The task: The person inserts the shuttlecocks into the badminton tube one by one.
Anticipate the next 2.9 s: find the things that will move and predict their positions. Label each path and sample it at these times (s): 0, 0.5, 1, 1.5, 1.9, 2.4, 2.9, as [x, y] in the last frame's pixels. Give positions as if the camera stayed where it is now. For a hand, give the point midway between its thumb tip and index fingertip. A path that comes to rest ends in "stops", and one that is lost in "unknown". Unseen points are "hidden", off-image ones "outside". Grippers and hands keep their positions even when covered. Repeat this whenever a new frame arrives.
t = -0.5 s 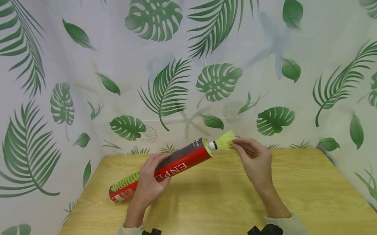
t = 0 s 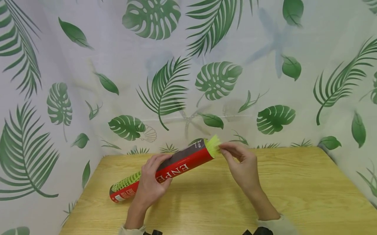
red badminton tube: [161, 170] [163, 171] [166, 172] [165, 171] [165, 171] [165, 173] [179, 180]
left hand: [180, 163] [181, 164] [184, 164] [183, 164] [183, 164] [185, 165] [197, 172]
right hand: [224, 147] [221, 150] [220, 153] [217, 155] [218, 155] [221, 156] [241, 158]

